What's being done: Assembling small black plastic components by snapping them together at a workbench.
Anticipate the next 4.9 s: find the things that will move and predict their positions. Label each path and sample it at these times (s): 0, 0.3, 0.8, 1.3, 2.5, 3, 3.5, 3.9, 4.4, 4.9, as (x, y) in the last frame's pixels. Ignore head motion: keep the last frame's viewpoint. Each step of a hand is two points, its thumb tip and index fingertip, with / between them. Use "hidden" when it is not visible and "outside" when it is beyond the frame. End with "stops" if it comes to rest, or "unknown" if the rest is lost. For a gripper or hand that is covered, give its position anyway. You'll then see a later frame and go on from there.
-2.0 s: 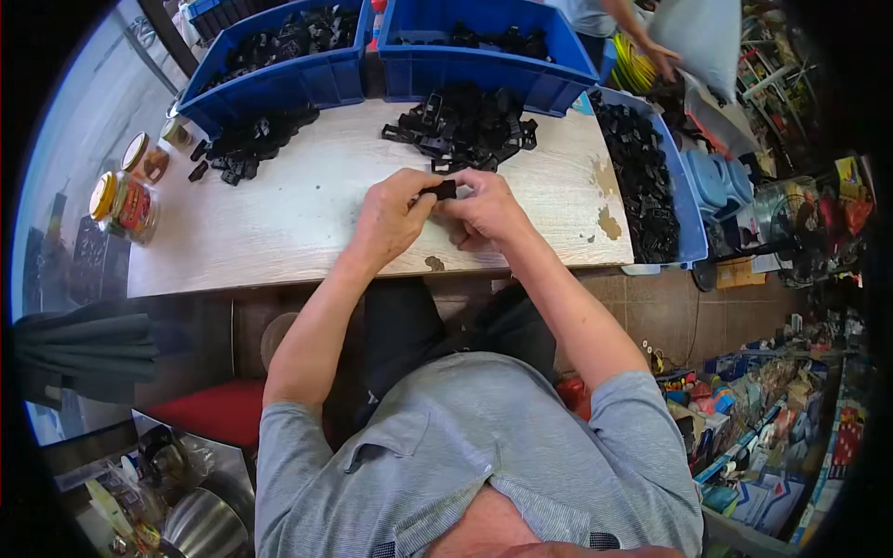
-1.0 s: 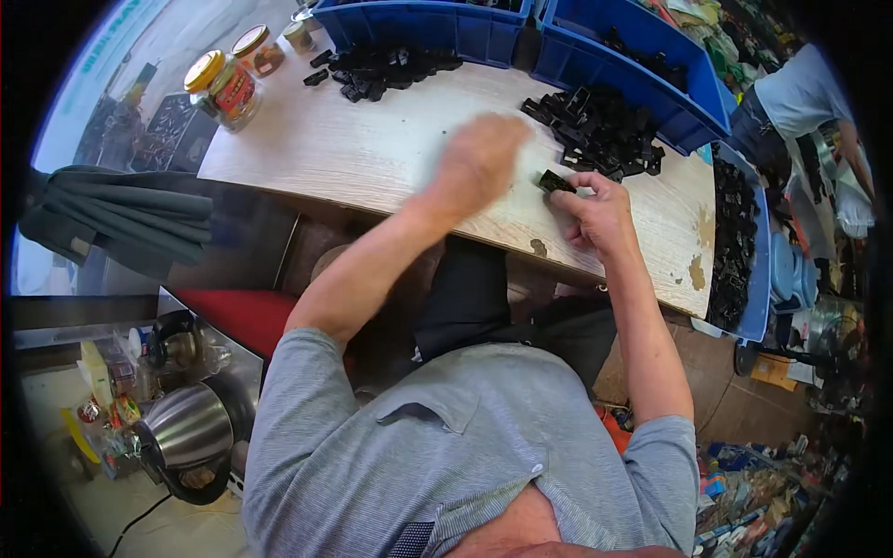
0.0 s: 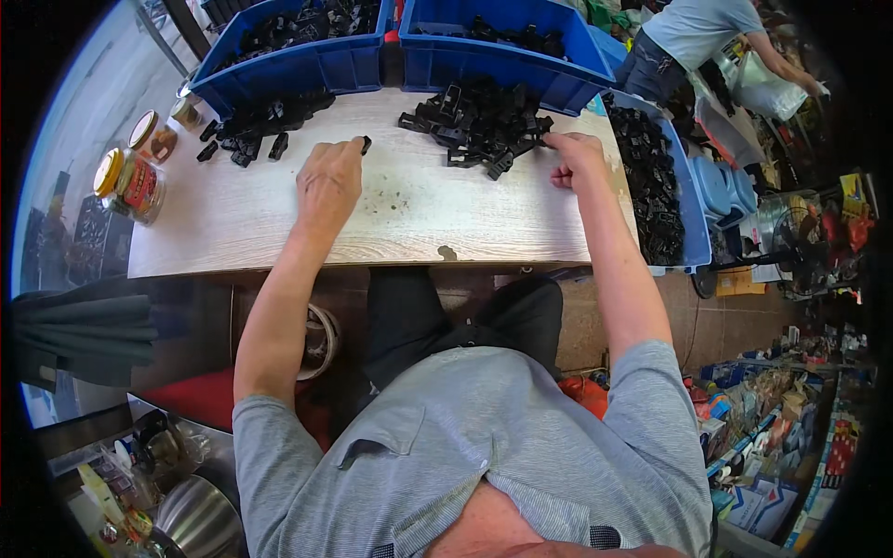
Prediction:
black plastic lever insert: (364, 144) (357, 146) (354, 150) (352, 151) (432, 172) (510, 183) (522, 193) (516, 190) hidden hidden
black plastic clip housing: (540, 138) (545, 150) (545, 163) (539, 166) (516, 180) (517, 189) (525, 195) (519, 190) hidden hidden
black plastic lever insert: (279, 145) (279, 145) (279, 145) (279, 145) (279, 145) (279, 145) (279, 145) (279, 145) (300, 136) (347, 152)
left hand: (354, 156)/(357, 140) (352, 155)/(354, 140) (356, 152)/(355, 135) (546, 203)/(541, 185) (429, 181)/(426, 162) (494, 186)/(504, 171) (500, 198)/(522, 181) (485, 201)/(499, 179) (300, 150)/(293, 137) (345, 161)/(342, 146)
right hand: (544, 133)/(550, 142) (549, 148)/(554, 156) (557, 161)/(562, 153) (544, 163)/(547, 166) (521, 189)/(526, 176) (511, 199)/(514, 184) (511, 203)/(514, 191) (511, 200)/(516, 189) (591, 161)/(600, 147) (539, 159)/(546, 150)

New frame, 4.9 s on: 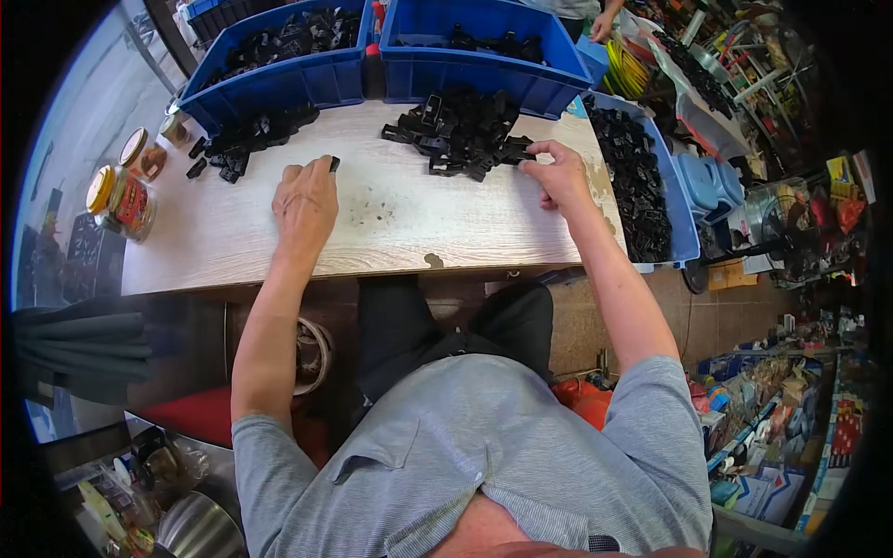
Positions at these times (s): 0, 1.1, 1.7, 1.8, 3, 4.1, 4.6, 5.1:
black plastic lever insert: (333, 165) (463, 181) (484, 194) (486, 195) hidden hidden hidden hidden
black plastic clip housing: (519, 156) (486, 200) (487, 206) (488, 207) (487, 203) (490, 194) (581, 153) hidden
black plastic lever insert: hidden hidden hidden hidden hidden hidden (298, 183) (355, 177)
left hand: (333, 174)/(329, 159) (474, 181)/(471, 171) (479, 204)/(482, 185) (478, 204)/(482, 186) (470, 224)/(488, 197) (221, 184)/(218, 171) (292, 192)/(297, 177) (325, 189)/(351, 160)
right hand: (523, 164)/(529, 155) (493, 183)/(504, 215) (490, 218)/(480, 187) (490, 217)/(481, 187) (490, 213)/(492, 201) (496, 205)/(505, 194) (586, 153)/(592, 153) (527, 153)/(535, 146)

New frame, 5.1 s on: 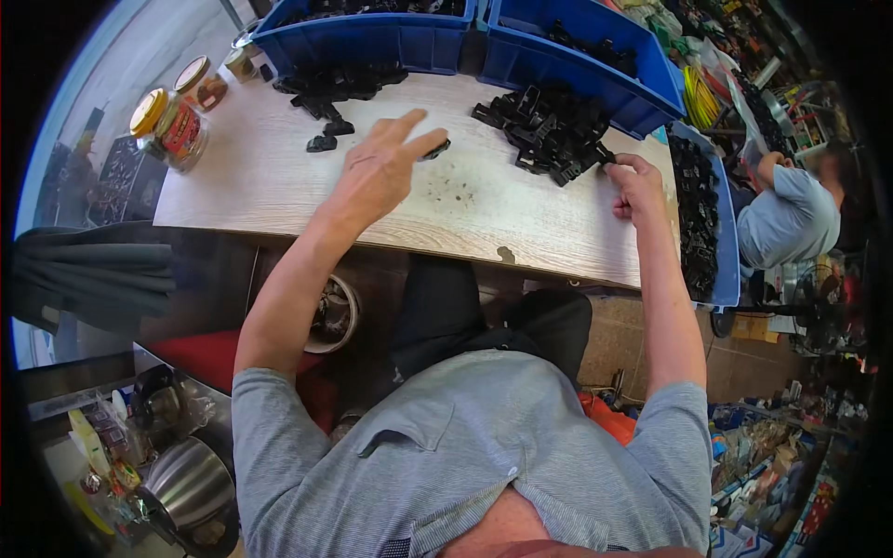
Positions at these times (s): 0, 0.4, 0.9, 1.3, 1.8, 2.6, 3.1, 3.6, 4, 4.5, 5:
black plastic lever insert: (435, 149) (434, 146) (457, 163) (461, 154) (463, 150) (559, 198) (556, 203) hidden hidden hidden hidden
black plastic clip housing: (604, 155) (607, 167) (612, 170) (613, 186) (570, 200) (558, 203) (556, 207) (562, 200) (666, 187) hidden hidden
black plastic lever insert: (321, 144) (321, 144) (321, 144) (321, 144) (321, 144) (321, 144) (321, 144) (321, 144) (335, 144) (433, 161) (437, 160)
left hand: (401, 155)/(434, 131) (418, 170)/(443, 153) (437, 164)/(439, 157) (449, 158)/(451, 142) (453, 159)/(458, 143) (541, 202)/(559, 192) (535, 209)/(557, 200) (420, 165)/(431, 139) (329, 149)/(329, 134) (424, 162)/(429, 147) (423, 167)/(427, 150)
right hand: (606, 165)/(612, 159) (611, 173)/(613, 180) (603, 181)/(612, 173) (610, 195)/(615, 195) (566, 213)/(573, 204) (549, 209)/(553, 198) (545, 213)/(548, 201) (560, 212)/(564, 201) (668, 188)/(668, 187) (590, 179)/(598, 161) (592, 182)/(597, 180)

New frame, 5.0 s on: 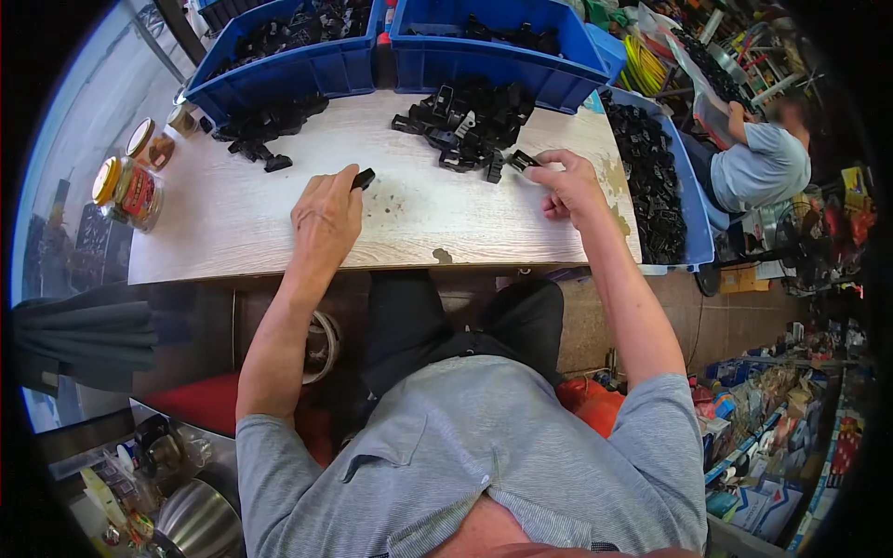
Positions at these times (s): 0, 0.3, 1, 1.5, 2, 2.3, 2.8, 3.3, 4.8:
black plastic lever insert: (363, 179) (415, 183) (517, 198) (514, 204) hidden hidden hidden hidden hidden
black plastic clip housing: (523, 163) (525, 165) (514, 203) (513, 207) (522, 196) (612, 161) hidden hidden hidden
black plastic lever insert: (278, 163) (278, 163) (278, 163) (278, 163) (278, 163) (288, 159) (330, 143) (349, 159) (470, 191)
black plastic clip housing: (494, 167) (494, 167) (494, 167) (494, 167) (494, 167) (494, 167) (495, 168) (492, 171) (466, 196)
left hand: (356, 187)/(356, 170) (405, 196)/(405, 173) (499, 207)/(516, 194) (486, 221)/(509, 196) (359, 170)/(365, 152) (283, 167)/(285, 152) (323, 148)/(323, 136) (349, 167)/(348, 152) (447, 205)/(464, 185)
right hand: (529, 167)/(536, 164) (523, 179)/(533, 166) (510, 213)/(512, 202) (512, 217)/(507, 200) (527, 203)/(532, 196) (606, 155)/(608, 158) (505, 161)/(512, 171) (500, 166)/(506, 173) (462, 201)/(466, 187)

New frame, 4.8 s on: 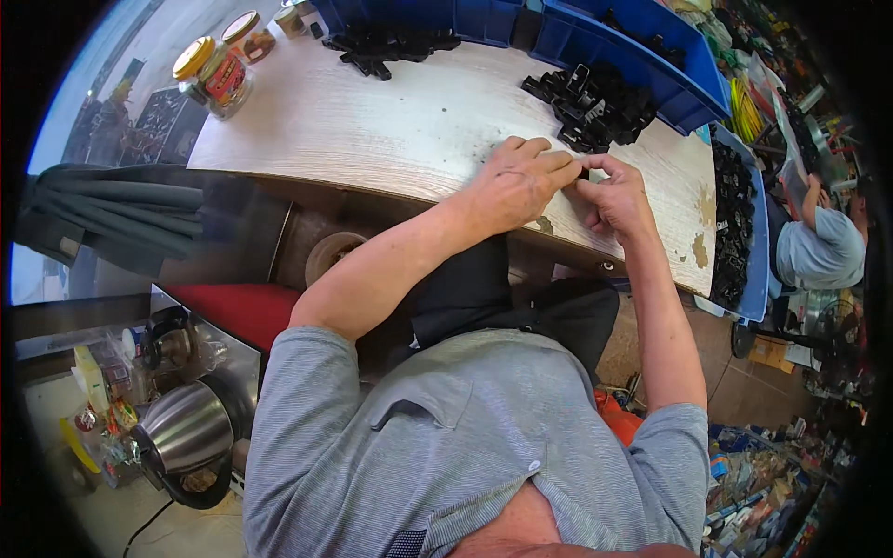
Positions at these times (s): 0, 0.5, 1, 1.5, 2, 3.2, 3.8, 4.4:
black plastic clip housing: (583, 176) (642, 164) hidden hidden hidden hidden hidden hidden
black plastic lever insert: hidden (387, 71) (414, 77) (432, 79) (514, 132) (584, 169) (579, 171) hidden
black plastic clip housing: hidden hidden hidden (597, 151) (586, 157) (581, 172) (575, 175) (569, 171)
left hand: (556, 178)/(578, 165) (398, 70)/(389, 58) (401, 80)/(401, 75) (428, 85)/(426, 71) (511, 140)/(508, 118) (566, 173)/(581, 162) (560, 172)/(579, 165) (536, 154)/(552, 133)
right hand: (569, 180)/(575, 168) (645, 175)/(648, 176) (645, 159)/(646, 171) (595, 138)/(601, 153) (591, 150)/(598, 164) (574, 180)/(580, 165) (576, 184)/(580, 172) (572, 185)/(575, 171)

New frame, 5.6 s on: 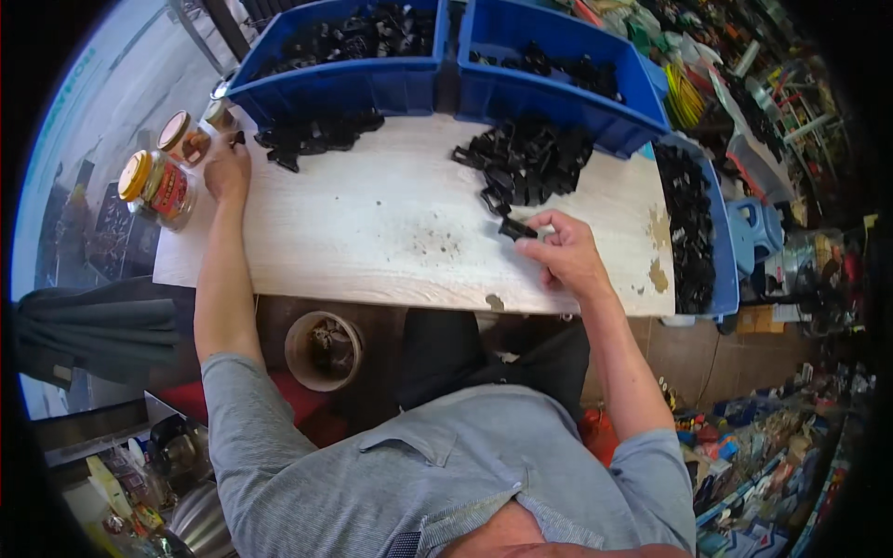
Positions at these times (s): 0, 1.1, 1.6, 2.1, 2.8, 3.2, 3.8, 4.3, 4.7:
black plastic clip housing: (518, 230) (517, 182) hidden hidden hidden hidden hidden hidden hidden
black plastic lever insert: (236, 138) (433, 207) (433, 211) (427, 209) (486, 224) (492, 231) (498, 231) (493, 236) (488, 245)
black plastic clip housing: hidden hidden (500, 194) (489, 197) (488, 221) (494, 227) (503, 225) (502, 225) (495, 232)
left hand: (236, 143)/(232, 136) (421, 215)/(425, 197) (425, 218)/(427, 201) (419, 213)/(421, 196) (466, 216)/(477, 201) (477, 227)/(496, 215) (475, 236)/(499, 215) (469, 241)/(494, 218) (464, 251)/(490, 225)
right hand: (519, 246)/(526, 232) (496, 190)/(508, 177) (504, 182)/(510, 183) (490, 214)/(500, 196) (485, 236)/(489, 221) (487, 236)/(490, 218) (490, 233)/(492, 220) (487, 234)/(490, 220) (483, 237)/(485, 223)

